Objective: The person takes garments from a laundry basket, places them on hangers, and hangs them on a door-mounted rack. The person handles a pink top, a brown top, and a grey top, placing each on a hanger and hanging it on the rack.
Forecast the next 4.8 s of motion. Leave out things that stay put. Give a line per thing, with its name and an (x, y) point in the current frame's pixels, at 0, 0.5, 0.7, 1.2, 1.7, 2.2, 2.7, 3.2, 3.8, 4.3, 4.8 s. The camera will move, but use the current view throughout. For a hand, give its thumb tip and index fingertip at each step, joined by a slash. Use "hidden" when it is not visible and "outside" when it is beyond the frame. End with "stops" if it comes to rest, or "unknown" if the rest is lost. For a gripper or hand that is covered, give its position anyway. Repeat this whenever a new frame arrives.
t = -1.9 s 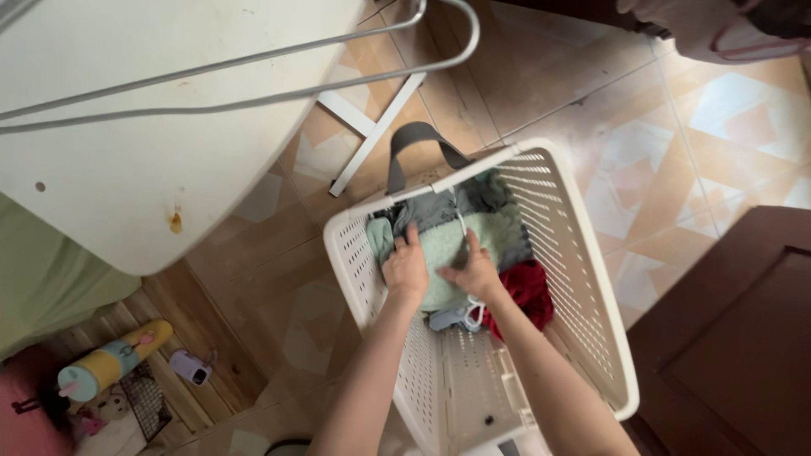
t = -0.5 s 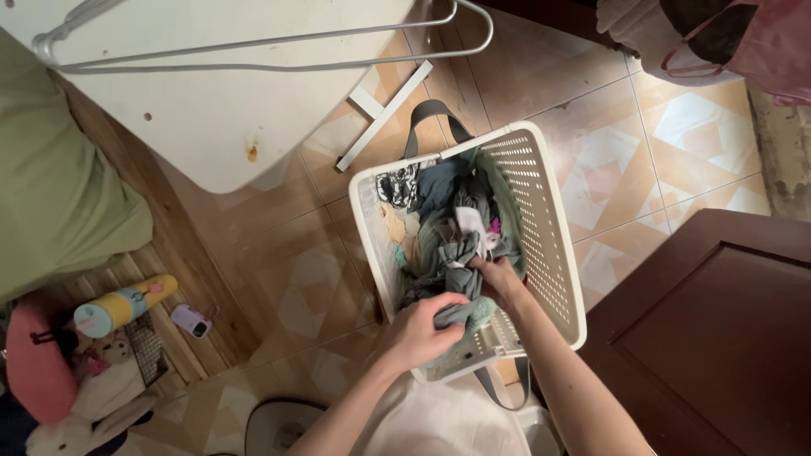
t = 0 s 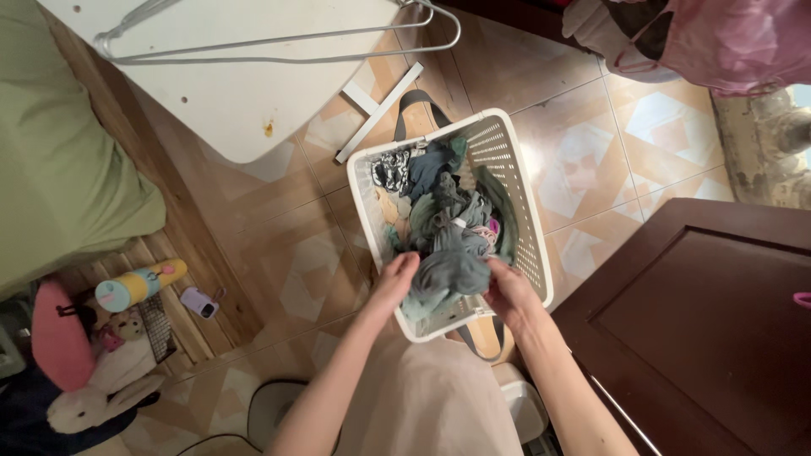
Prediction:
grey printed T-shirt: (450, 260) (452, 289) (437, 280) (437, 273) (441, 212) (464, 185) (479, 213) (451, 277) (494, 245) (493, 212) (526, 243)
pale pink garment: (479, 232) (479, 232) (462, 282) (464, 297) (458, 283) (451, 265) hidden hidden hidden (373, 263) (373, 263)
left hand: (420, 255)/(417, 248) (443, 258)/(450, 269) (430, 283)/(426, 278) (430, 282)/(414, 264) (472, 276)/(468, 242) (411, 292)/(427, 273) (441, 239)/(437, 193) (461, 249)/(462, 233) (427, 238)/(425, 179) (437, 163)/(409, 144) (458, 253)/(455, 208)
right hand: (488, 259)/(480, 258) (459, 325)/(455, 303) (471, 283)/(480, 290) (463, 262)/(462, 260) (511, 277)/(493, 267) (535, 192)/(530, 192) (560, 182)/(540, 168) (479, 286)/(494, 212) (567, 176)/(550, 179) (608, 163)/(607, 144) (594, 223)/(585, 236)

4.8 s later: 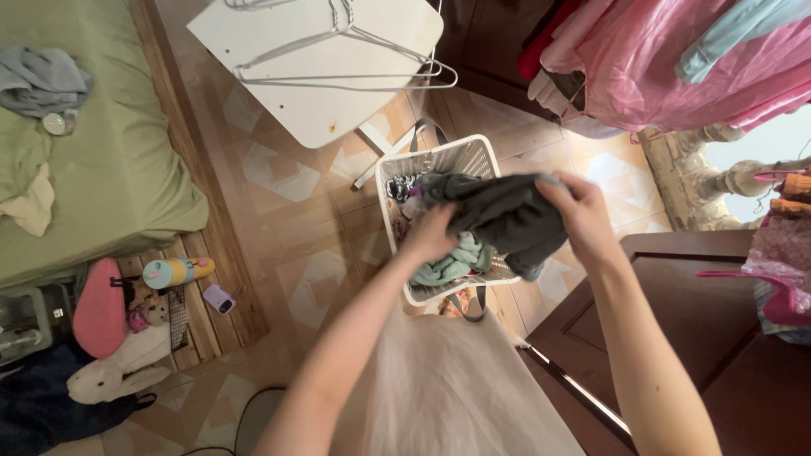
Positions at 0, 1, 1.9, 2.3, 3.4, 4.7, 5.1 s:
grey printed T-shirt: (504, 215) (478, 267) (482, 263) (481, 263) (462, 229) (180, 203) (103, 236)
pale pink garment: (407, 220) (418, 232) (434, 213) (435, 213) hidden (419, 239) (419, 239)
left hand: (456, 235)/(455, 203) (443, 255)/(445, 251) (429, 235)/(434, 230) (412, 204)/(405, 208) (417, 224)/(415, 211) (91, 205)/(85, 194) (79, 234)/(67, 187)
right hand: (542, 184)/(538, 194) (469, 296)/(481, 263) (490, 290)/(489, 277) (499, 296)/(495, 283) (524, 268)/(516, 254) (192, 166)/(199, 165) (102, 219)/(101, 204)

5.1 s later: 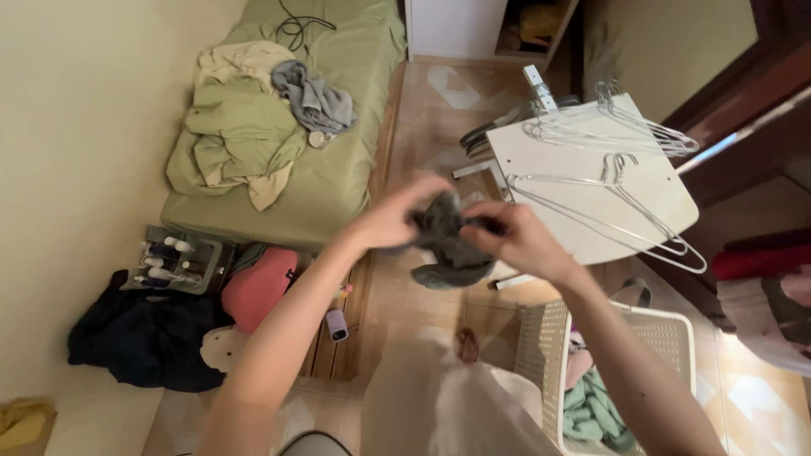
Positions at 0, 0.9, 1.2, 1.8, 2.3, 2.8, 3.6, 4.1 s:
grey printed T-shirt: (447, 241) (431, 240) (431, 184) (396, 207) (411, 172) (398, 197) (430, 190) (444, 162)
left hand: (415, 227)/(442, 195) (375, 227)/(397, 214) (372, 200)/(393, 177) (326, 144)/(328, 133) (311, 111)/(317, 104) (317, 143)/(320, 136) (323, 150)/(333, 144) (327, 100)/(351, 102)
right hand: (475, 233)/(470, 220) (476, 266)/(470, 250) (473, 216)/(475, 187) (478, 200)/(482, 195) (524, 188)/(525, 186) (507, 190)/(508, 180) (528, 175)/(528, 158) (588, 117)/(563, 99)

